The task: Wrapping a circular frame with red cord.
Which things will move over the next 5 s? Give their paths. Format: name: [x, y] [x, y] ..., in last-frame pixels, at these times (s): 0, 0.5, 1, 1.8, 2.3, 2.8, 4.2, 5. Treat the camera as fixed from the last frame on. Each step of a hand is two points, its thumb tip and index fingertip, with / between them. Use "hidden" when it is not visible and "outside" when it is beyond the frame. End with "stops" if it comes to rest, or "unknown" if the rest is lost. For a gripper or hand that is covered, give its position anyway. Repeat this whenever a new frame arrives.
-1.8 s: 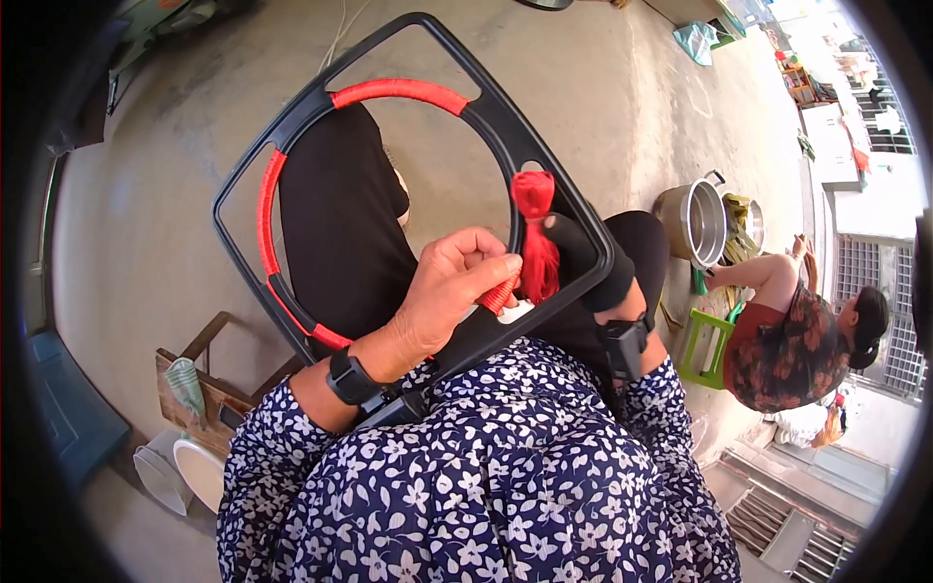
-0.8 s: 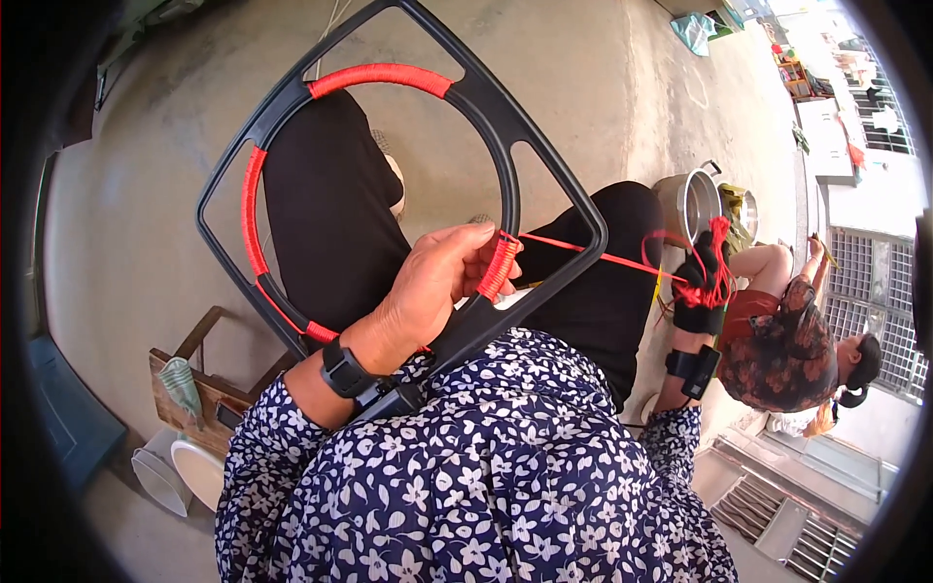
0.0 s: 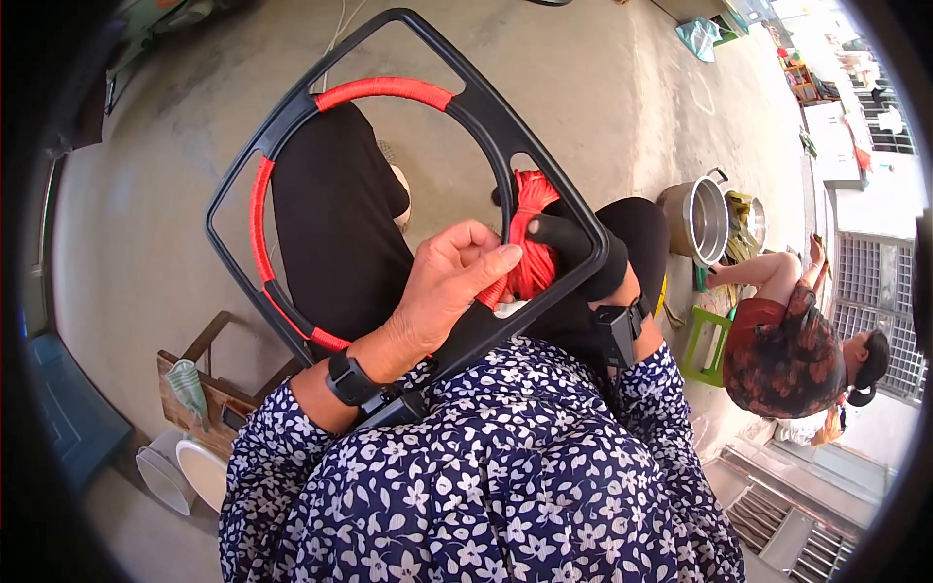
black plastic frame with circular ring: [391, 222] [386, 223] [384, 223] [391, 225] [389, 223] [385, 225] [395, 216] [435, 213]
bundle of red cord: [534, 239] [509, 246] [692, 242] [507, 243] [598, 177] [635, 288] [630, 281] [651, 292]
left hand: [504, 250]/[502, 262] [474, 217]/[507, 233] [477, 229]/[514, 253] [501, 243]/[504, 261] [479, 228]/[514, 252] [499, 245]/[518, 260] [477, 248]/[480, 262] [512, 261]/[513, 280]
right hand: [555, 260]/[543, 232] [527, 234]/[506, 210] [700, 225]/[692, 220] [531, 251]/[517, 217] [610, 219]/[615, 189] [646, 276]/[640, 254] [640, 274]/[640, 244] [674, 275]/[670, 254]

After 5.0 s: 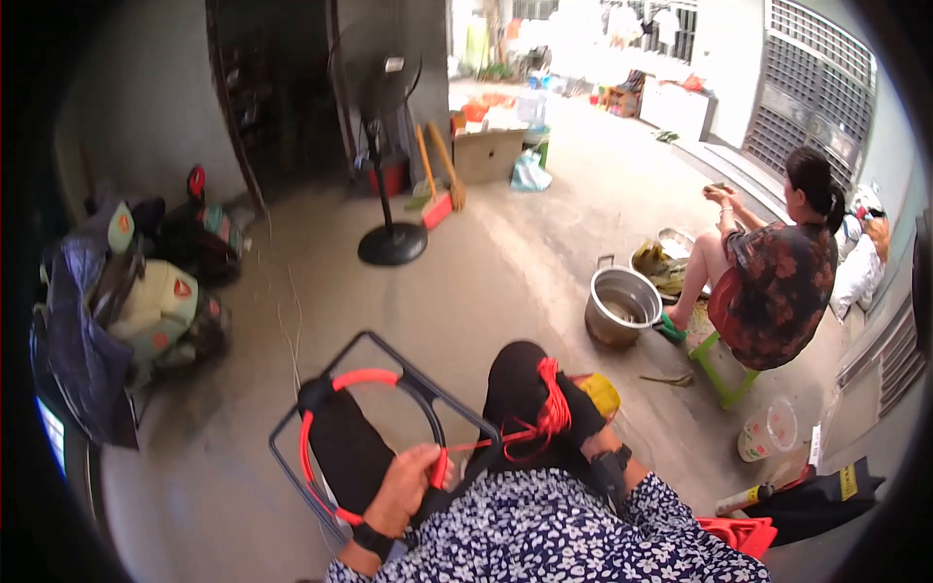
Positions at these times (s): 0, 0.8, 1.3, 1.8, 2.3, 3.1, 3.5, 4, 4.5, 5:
bundle of red cord: [554, 404] [446, 438] [553, 380] [579, 419] [490, 437] [501, 373] [658, 387] [507, 439] [450, 437] [546, 369]
left hand: [434, 448]/[444, 458] [438, 438]/[454, 447] [425, 439]/[456, 448] [439, 441]/[446, 447] [441, 441]/[448, 446] [434, 438]/[458, 444] [432, 437]/[452, 443] [439, 439]/[446, 447] [432, 435]/[449, 443] [426, 436]/[456, 442]
right hand: [558, 381]/[548, 371] [457, 436]/[447, 406] [544, 396]/[540, 373] [570, 412]/[569, 401] [501, 438]/[490, 419] [532, 379]/[511, 379] [638, 345]/[615, 353] [509, 424]/[499, 418] [452, 425]/[442, 403] [579, 375]/[560, 361]

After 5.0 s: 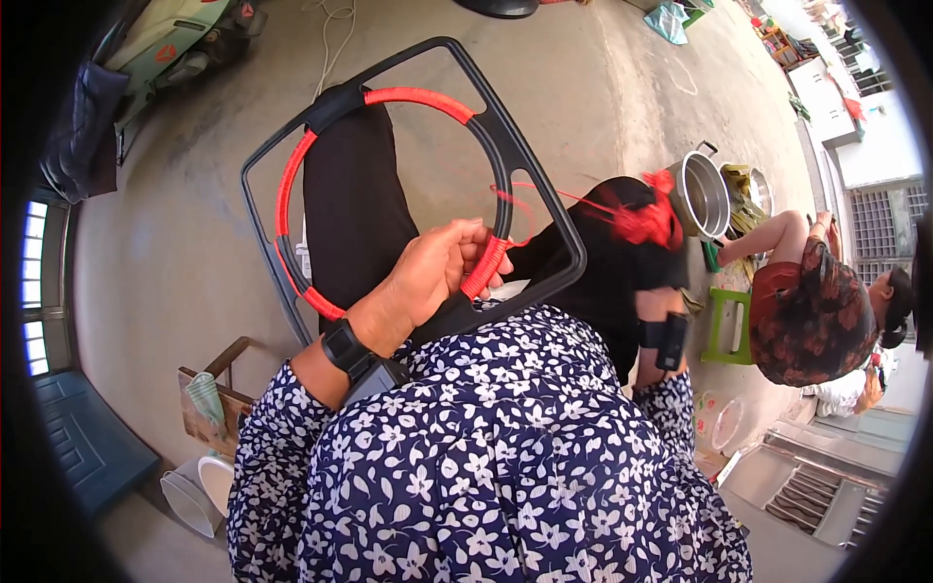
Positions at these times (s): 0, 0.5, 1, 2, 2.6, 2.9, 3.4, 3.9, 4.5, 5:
bundle of red cord: [647, 217] [692, 282] [503, 232] [686, 285] [501, 237] [497, 208] [691, 279] [594, 260] [512, 240] [693, 262]
left hand: [472, 217]/[506, 243] [490, 225]/[494, 235] [493, 226]/[497, 242] [494, 226]/[497, 237] [494, 223]/[504, 235] [474, 213]/[506, 236] [487, 210]/[505, 239] [493, 224]/[495, 238] [488, 210]/[513, 231] [479, 215]/[510, 241]
right hand: [678, 251]/[666, 220] [668, 280]/[668, 254] [531, 250]/[527, 222] [696, 272]/[687, 262] [536, 261]/[532, 214] [548, 221]/[544, 188] [673, 280]/[676, 255] [605, 284]/[613, 254] [542, 241]/[525, 215] [693, 253]/[687, 242]

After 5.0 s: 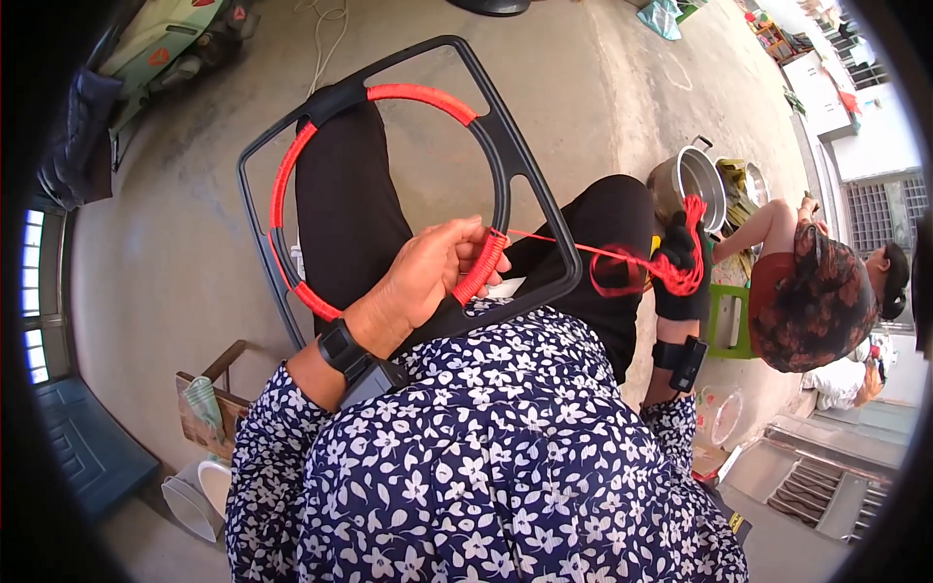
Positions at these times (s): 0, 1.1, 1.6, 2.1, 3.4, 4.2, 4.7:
black plastic frame with circular ring: [394, 207] [391, 209] [393, 208] [394, 207] [394, 218] [396, 225] [406, 231]
bundle of red cord: [688, 254] [502, 236] [587, 181] [662, 298] [635, 295] [638, 339] [581, 283]
left hand: [469, 214]/[501, 239] [488, 221]/[497, 236] [469, 215]/[504, 239] [486, 221]/[493, 235] [483, 262]/[489, 276] [469, 267]/[475, 282] [479, 263]/[488, 280]
right hand: [688, 244]/[682, 233] [524, 273]/[516, 219] [597, 195]/[596, 177] [654, 278]/[655, 261] [646, 261]/[636, 263] [649, 305]/[634, 309] [596, 262]/[582, 255]

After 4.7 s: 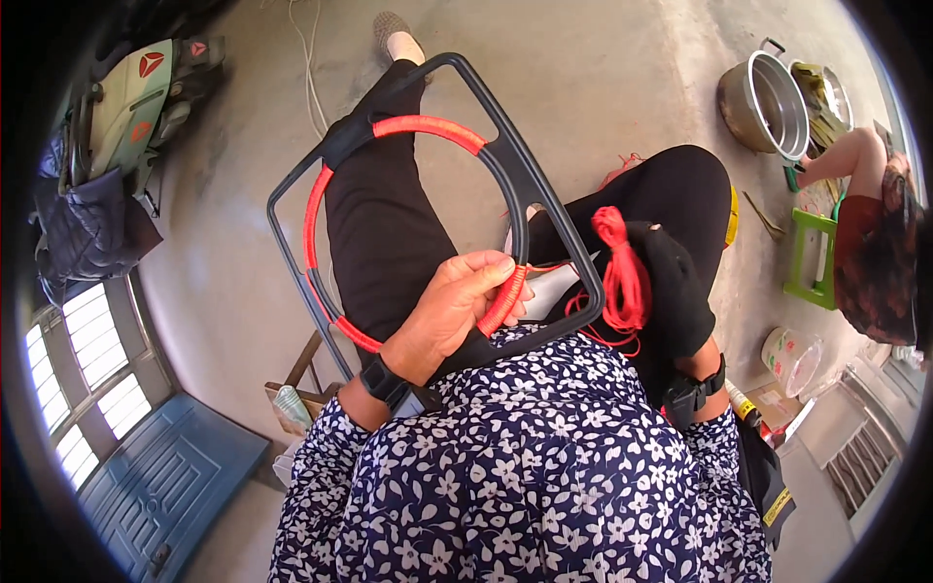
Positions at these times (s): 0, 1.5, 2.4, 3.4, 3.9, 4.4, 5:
bundle of red cord: [622, 273] [544, 261] [766, 242] [540, 256] [534, 243] [780, 262] [589, 271]
left hand: [504, 258]/[517, 274] [509, 261]/[516, 269] [486, 232]/[532, 258] [507, 256]/[516, 266] [497, 239]/[527, 249] [503, 249]/[527, 262] [508, 251]/[514, 257]
right hand: [640, 248]/[625, 235] [547, 257]/[532, 223] [728, 243]/[737, 216] [546, 264]/[530, 232] [565, 250]/[560, 206] [725, 278]/[736, 248] [613, 273]/[603, 236]

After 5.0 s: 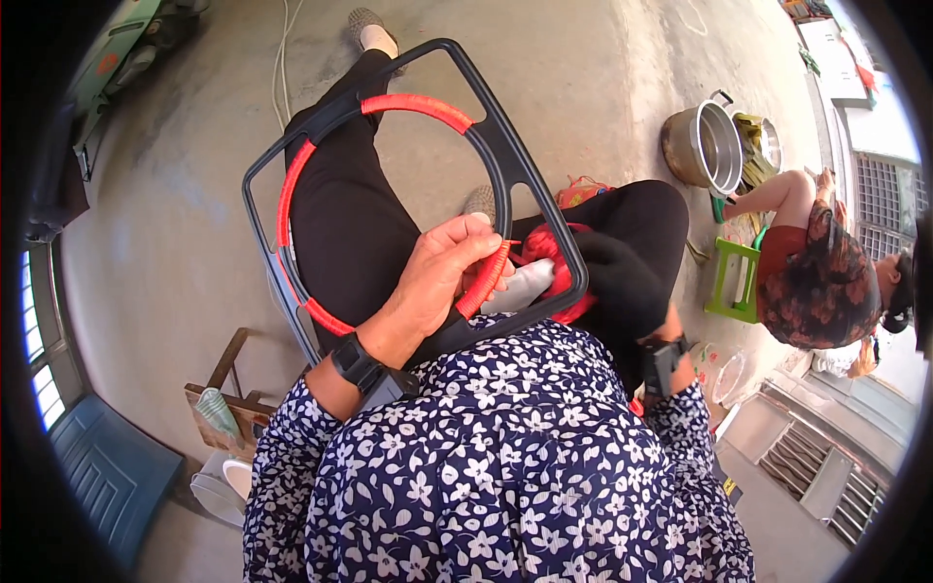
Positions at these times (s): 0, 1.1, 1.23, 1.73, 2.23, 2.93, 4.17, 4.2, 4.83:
bundle of red cord: [557, 268] [715, 258] [711, 272] [540, 260] [568, 230] [572, 148] [691, 253] [707, 252] [664, 156]
left hand: [490, 238]/[494, 246] [472, 221]/[508, 243] [484, 227]/[509, 240] [489, 236]/[497, 248] stops
right hand: [582, 269]/[570, 236] [691, 237]/[695, 213] [689, 239]/[687, 218] [539, 274]/[519, 244] [587, 235]/[586, 183] [583, 152]/[581, 112] [697, 252]/[681, 217] [718, 249]/[697, 216] [683, 150]/[672, 131]

